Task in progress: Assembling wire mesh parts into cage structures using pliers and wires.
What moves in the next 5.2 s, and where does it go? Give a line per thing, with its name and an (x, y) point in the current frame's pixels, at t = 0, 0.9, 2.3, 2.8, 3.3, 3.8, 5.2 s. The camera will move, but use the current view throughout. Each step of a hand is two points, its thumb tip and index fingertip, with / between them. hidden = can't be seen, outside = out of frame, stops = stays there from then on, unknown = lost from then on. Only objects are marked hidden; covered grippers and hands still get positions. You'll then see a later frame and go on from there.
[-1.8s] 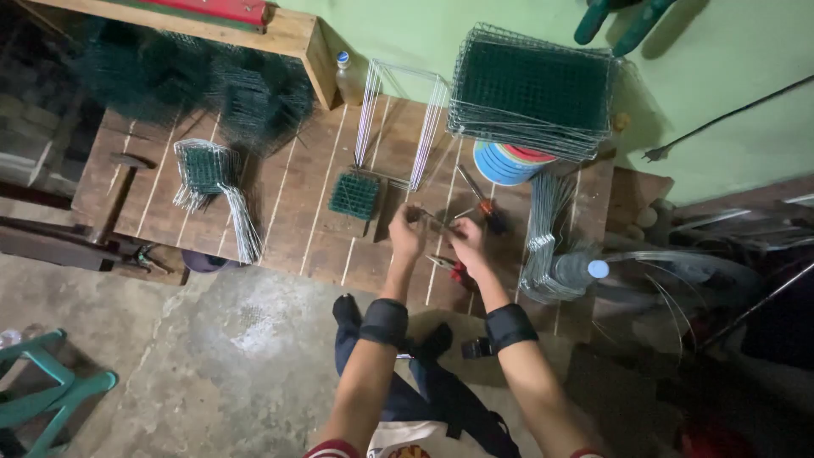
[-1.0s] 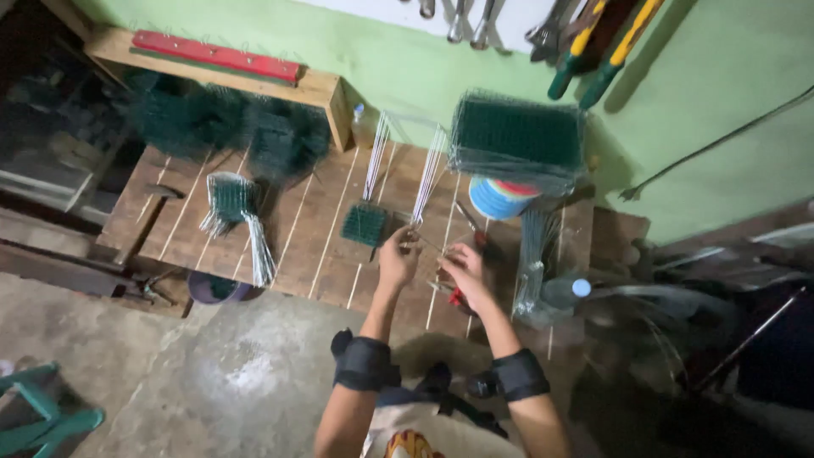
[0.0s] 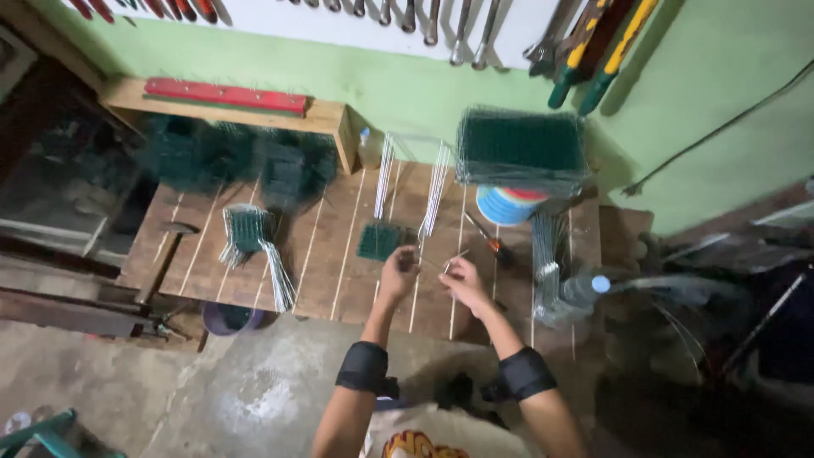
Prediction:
bent wire frame with green mesh piece: (432, 263) (347, 173) (320, 174) (314, 175) (312, 179) (315, 186) (319, 199)
left hand: (420, 262)/(415, 248) (311, 178)/(300, 148) (294, 203)/(270, 159) (290, 209)/(271, 164) (287, 211)/(267, 165) (285, 208)/(268, 162) (285, 215)/(283, 171)
right hand: (440, 272)/(444, 262) (384, 184)/(385, 173) (362, 195)/(364, 188) (359, 206)/(356, 195) (350, 208)/(352, 198) (353, 211)/(352, 203) (356, 209)/(359, 198)

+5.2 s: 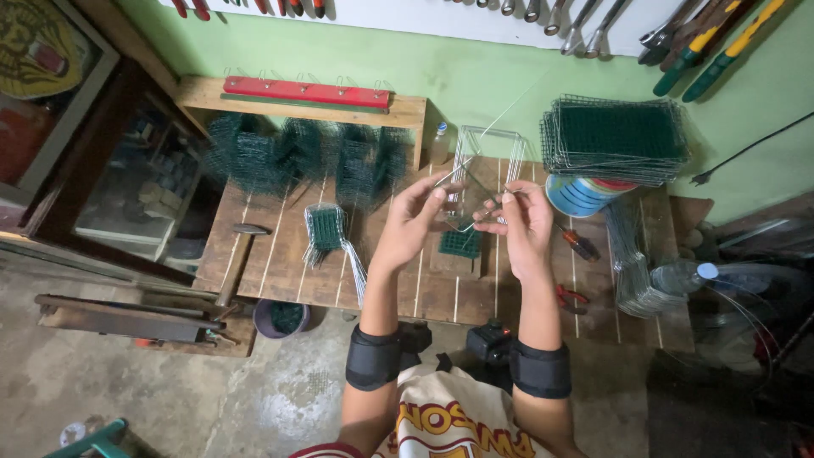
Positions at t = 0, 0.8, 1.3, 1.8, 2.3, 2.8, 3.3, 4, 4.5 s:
bent wire frame with green mesh piece: (473, 186) (475, 170) (472, 179) (476, 167) (469, 163) (458, 163) (458, 167) stops
left hand: (449, 202)/(436, 160) (459, 202)/(456, 189) (454, 201)/(447, 197) (467, 203)/(458, 194) (461, 194)/(451, 188) (455, 192)/(445, 187) (457, 192)/(447, 188) (456, 193)/(447, 191) (466, 195)/(459, 193)
right hand: (509, 195)/(508, 185) (499, 192)/(506, 173) (498, 175)/(498, 155) (509, 167)/(510, 148) (494, 183)/(506, 154) (479, 201)/(490, 173) (476, 203)/(482, 187) (477, 201)/(483, 192) (488, 198)/(489, 195)

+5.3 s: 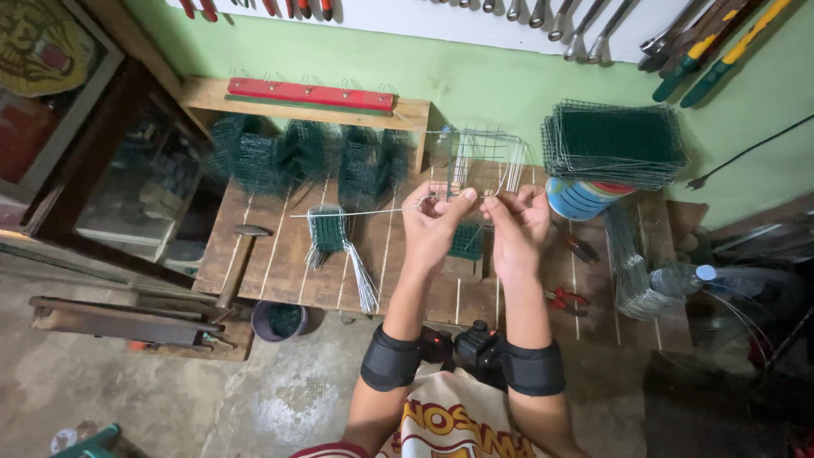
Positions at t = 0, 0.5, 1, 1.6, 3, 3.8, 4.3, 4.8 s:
bent wire frame with green mesh piece: (469, 167) (470, 166) (467, 168) (475, 186) (478, 163) (468, 163) (467, 162) (483, 169)
left hand: (470, 194)/(462, 193) (471, 195)/(463, 197) (466, 196)/(460, 197) (473, 205)/(455, 179) (477, 199)/(465, 169) (472, 200)/(473, 189) (474, 201)/(473, 191) (481, 207)/(479, 199)
right hand: (490, 201)/(515, 193) (489, 202)/(516, 200) (484, 204)/(509, 202) (514, 191)/(520, 172) (500, 196)/(500, 187) (494, 199)/(495, 190) (497, 200)/(499, 191) (499, 207)/(505, 195)

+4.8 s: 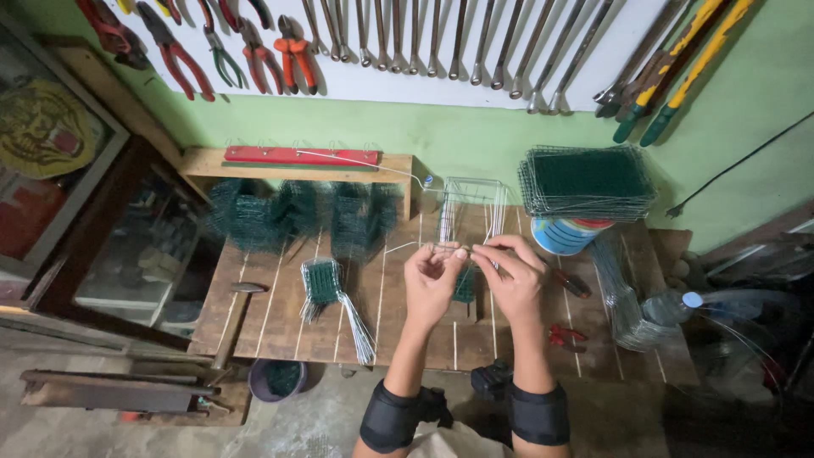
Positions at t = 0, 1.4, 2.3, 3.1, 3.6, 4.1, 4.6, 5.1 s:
bent wire frame with green mesh piece: (458, 219) (453, 219) (454, 220) (460, 224) (471, 256) (452, 234) (443, 222) (440, 224)
left hand: (461, 254)/(458, 247) (461, 254)/(458, 246) (457, 249)/(454, 242) (460, 254)/(458, 248) (443, 271)/(445, 266) (452, 248)/(423, 211) (462, 252)/(455, 225) (457, 254)/(450, 230)
right hand: (476, 254)/(479, 243) (474, 254)/(504, 219) (475, 249)/(495, 225) (474, 251)/(498, 243) (503, 237)/(500, 217) (487, 240)/(485, 232) (477, 248)/(477, 239) (476, 254)/(479, 249)

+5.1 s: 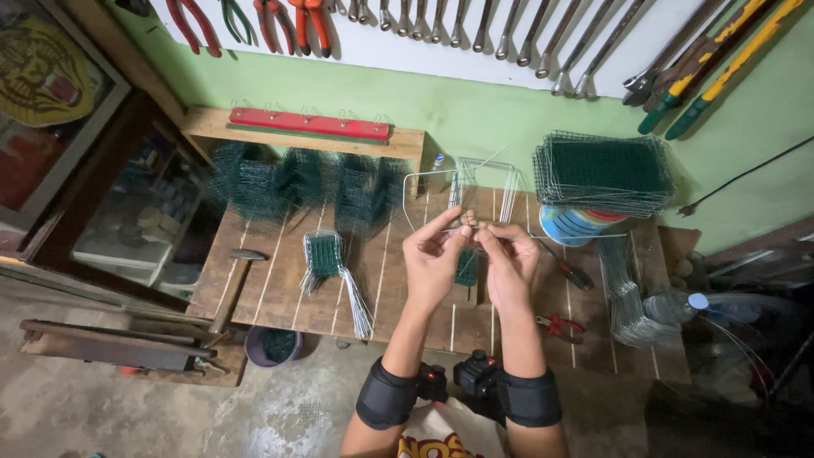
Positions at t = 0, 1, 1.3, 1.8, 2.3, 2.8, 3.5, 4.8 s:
bent wire frame with green mesh piece: (452, 201) (459, 203) (461, 205) (462, 216) (466, 218) (440, 196) (438, 187) (430, 178)
red-handled pliers: (557, 326) (557, 326) (557, 326) (557, 326) (557, 326) (557, 326) (551, 305) (497, 187)
left hand: (467, 233)/(462, 208) (478, 231)/(469, 207) (473, 231)/(469, 212) (468, 239)/(469, 225) (475, 242)/(473, 226) (452, 220)/(446, 204) (452, 209)/(442, 191) (446, 200)/(435, 182)
right hand: (486, 234)/(490, 229) (490, 232)/(502, 228) (487, 231)/(510, 221) (482, 237)/(512, 227) (490, 238)/(517, 230) (520, 285)/(529, 269) (539, 316)/(540, 301) (460, 214)/(447, 211)

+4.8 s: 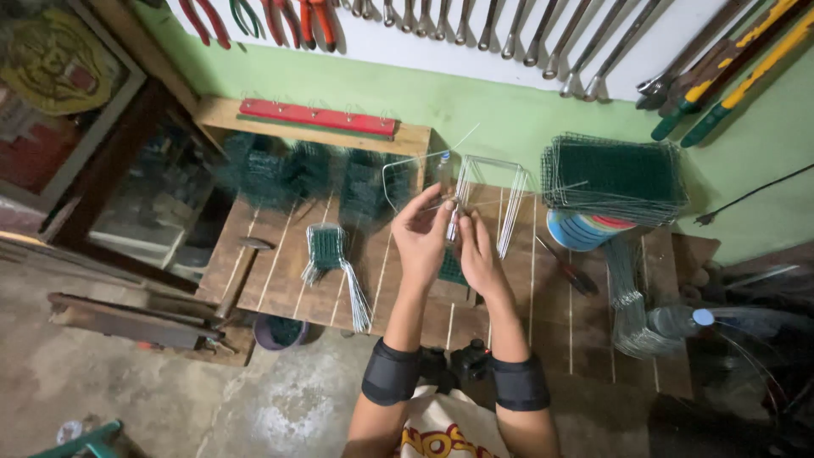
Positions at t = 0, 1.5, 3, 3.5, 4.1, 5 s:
bent wire frame with green mesh piece: (435, 182) (440, 168) (460, 168) (461, 170) (522, 203) (540, 204)
red-handled pliers: (463, 219) (385, 133) (468, 133) (518, 179) (646, 214) (749, 247)
left hand: (450, 205)/(441, 186) (440, 191)/(438, 166) (468, 193)/(465, 176) (470, 192)/(463, 170) (507, 214)/(504, 191) (512, 234)/(508, 197)
right hand: (466, 220)/(453, 215) (460, 198)/(474, 185) (481, 196)/(486, 207) (489, 211)/(501, 207) (535, 218)/(526, 216) (581, 220)/(572, 232)

